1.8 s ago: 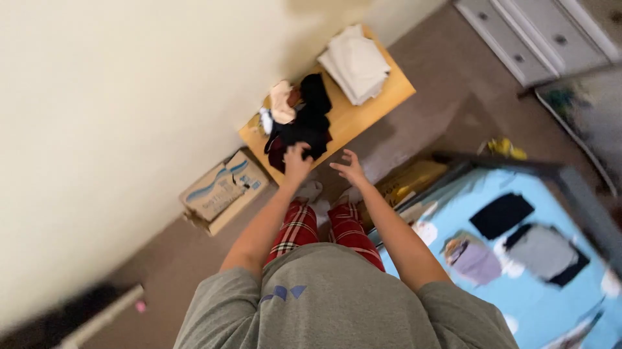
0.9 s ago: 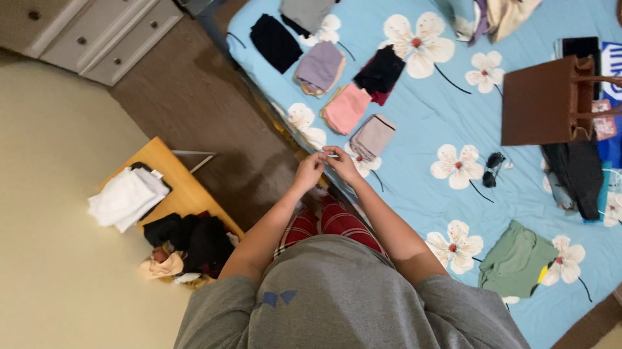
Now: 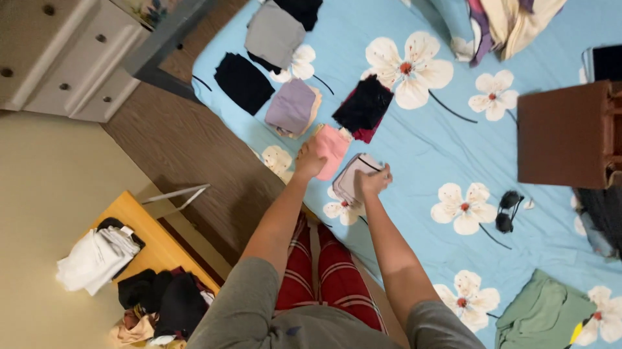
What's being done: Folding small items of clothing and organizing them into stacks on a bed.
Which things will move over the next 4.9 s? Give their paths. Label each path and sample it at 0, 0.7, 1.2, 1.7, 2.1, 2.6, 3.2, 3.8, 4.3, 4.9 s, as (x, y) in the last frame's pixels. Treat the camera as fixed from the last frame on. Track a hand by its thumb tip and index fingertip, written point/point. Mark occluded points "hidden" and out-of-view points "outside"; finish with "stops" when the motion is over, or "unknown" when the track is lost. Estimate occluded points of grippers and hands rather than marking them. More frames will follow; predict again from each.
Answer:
pink underwear: (330, 150) (340, 145) (343, 159) (383, 198) (435, 242) (476, 232) (395, 222) (398, 219) (395, 209) (399, 201)
stack of folded taupe underwear with dark stripe: (356, 177) (400, 141) (406, 140) stops
left hand: (326, 160)/(314, 137) (327, 152)/(338, 132) (326, 169)/(331, 155) (343, 211)/(343, 204) (378, 231)/(393, 226) (365, 201)/(386, 201) (324, 226)/(329, 223) (336, 238)/(347, 225) (337, 204)/(336, 197) (342, 206)/(346, 197)
right hand: (358, 170)/(389, 162) (397, 142)/(412, 138) (332, 179)/(335, 166) (356, 207)/(360, 199) (408, 229)/(404, 224) (465, 239)/(462, 230) (389, 257)/(386, 252) (380, 255)/(380, 246) (397, 230)/(398, 226) (396, 226)/(393, 216)

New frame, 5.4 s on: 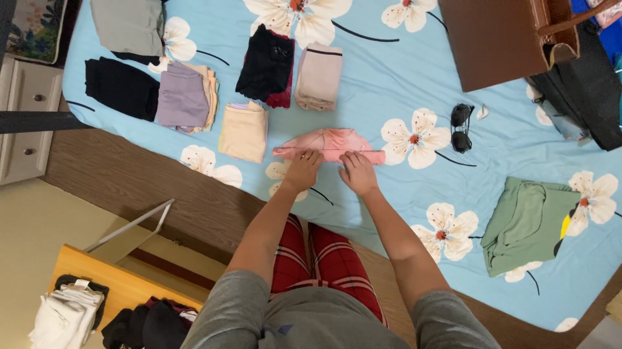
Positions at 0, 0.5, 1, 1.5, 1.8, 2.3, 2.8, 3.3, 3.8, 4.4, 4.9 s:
pink underwear: (328, 145) (329, 139) (328, 147) (329, 151) (332, 166) (349, 160) (332, 176) (325, 169) (327, 166) (323, 169) (324, 162)
left hand: (315, 168)/(322, 155) (317, 141)/(317, 130) (315, 151)/(321, 147) (320, 153)/(329, 147) (327, 166)/(326, 146) (346, 192)/(340, 163) (319, 176)/(318, 160) (330, 180)/(317, 153) (332, 175)/(318, 166) (307, 164)/(309, 157) (308, 167)/(299, 145)
right hand: (346, 167)/(340, 157) (347, 143)/(343, 132) (347, 157)/(336, 152) (328, 159)/(328, 147) (329, 166)/(324, 154) (361, 150)/(338, 140) (355, 163)/(328, 170) (344, 153)/(331, 156) (332, 173)/(330, 145) (333, 167)/(323, 161) (353, 150)/(327, 146)

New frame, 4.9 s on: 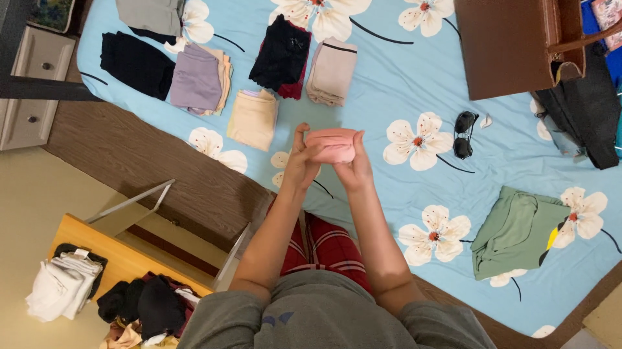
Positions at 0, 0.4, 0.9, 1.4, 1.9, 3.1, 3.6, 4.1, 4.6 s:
pink underwear: (330, 145) (332, 152) (341, 153) (326, 149) (336, 158) (325, 155) (314, 154) (307, 140) (330, 126)
left hand: (316, 147)/(308, 127) (312, 136)/(321, 133) (323, 149)/(318, 131) (303, 123)/(316, 125) (316, 150)/(319, 140) (306, 144)/(310, 141) (294, 134)/(290, 127) (322, 136)/(304, 120) (308, 124)/(292, 107)
right hand: (359, 136)/(334, 132) (323, 161)/(347, 144) (362, 147)/(355, 129) (341, 154)/(354, 140) (352, 149)/(358, 129) (327, 167)/(343, 149) (342, 149)/(338, 143) (311, 172)/(319, 149) (327, 149)/(336, 133)

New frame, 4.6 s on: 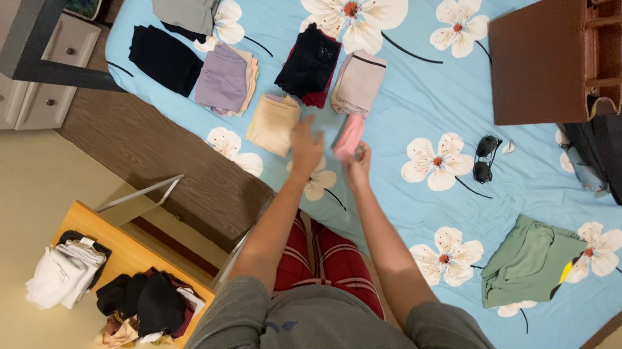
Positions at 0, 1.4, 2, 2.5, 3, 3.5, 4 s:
pink underwear: (349, 137) (397, 127) stops
beige underwear: (273, 124) (348, 183) (352, 173) (354, 165) (344, 167) (334, 183) (335, 176)
left hand: (328, 133)/(314, 115) (334, 170)/(335, 144) (322, 185)/(325, 175) (308, 172)/(308, 158) (294, 174)/(299, 175) (291, 213)/(299, 208) (299, 208)/(313, 194)
right hand: (343, 159)/(354, 143) (345, 171)/(345, 159) (381, 180)/(387, 174) (412, 181)/(411, 167) (401, 198)/(404, 191) (367, 227)/(362, 219) (359, 212)/(358, 203)

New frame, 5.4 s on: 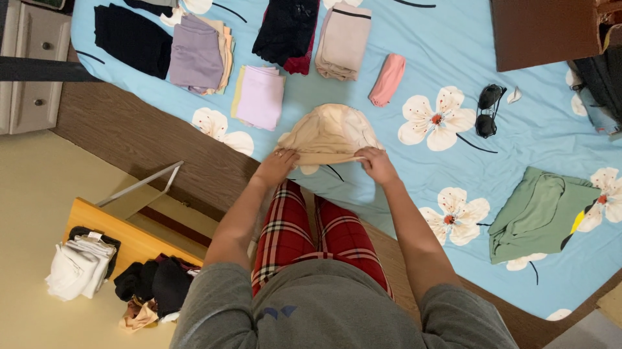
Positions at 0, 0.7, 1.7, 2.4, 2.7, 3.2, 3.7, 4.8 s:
beige underwear: (329, 136) (332, 131) (330, 126) (330, 126) (335, 136) (356, 114) (369, 122) (365, 148)
left hand: (293, 167)/(298, 154) (320, 162)/(327, 149) (322, 144)/(325, 133) (317, 126)/(322, 115) (333, 142)/(339, 136) (347, 127)/(348, 111) (356, 145)/(358, 131) (378, 166)/(375, 121)
right hand: (361, 159)/(356, 153) (355, 156)/(351, 146) (343, 146)/(333, 132) (343, 127)/(335, 118) (325, 150)/(320, 129) (359, 118)/(341, 103) (389, 110)/(345, 101) (389, 149)/(370, 111)

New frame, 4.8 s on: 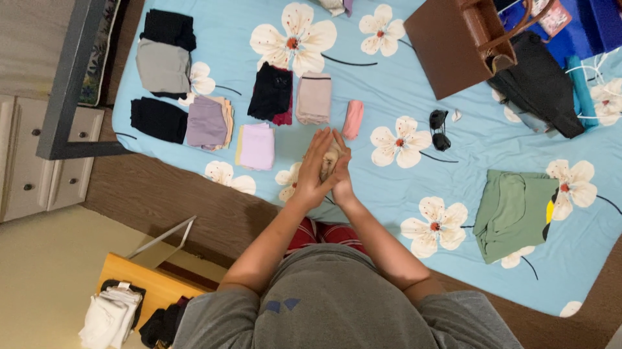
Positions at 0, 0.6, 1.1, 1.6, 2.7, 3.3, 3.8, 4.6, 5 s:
beige underwear: (331, 158) (313, 173) (325, 180) (331, 178) (319, 168) (325, 165) (329, 159) (318, 161) (325, 161)
left hand: (340, 167)/(331, 134) (309, 164)/(299, 136) (331, 179)/(325, 138) (334, 168)/(336, 131) (298, 162)/(301, 140) (308, 153)/(314, 143) (315, 161)/(302, 140) (309, 159)/(304, 144) (296, 159)/(289, 136)
right hand: (351, 157)/(335, 135) (332, 162)/(333, 129) (327, 174)/(323, 156) (330, 177)/(328, 152) (340, 164)/(336, 153) (323, 174)/(332, 164) (360, 141)/(344, 136) (337, 155)/(333, 137) (359, 168)/(357, 141)

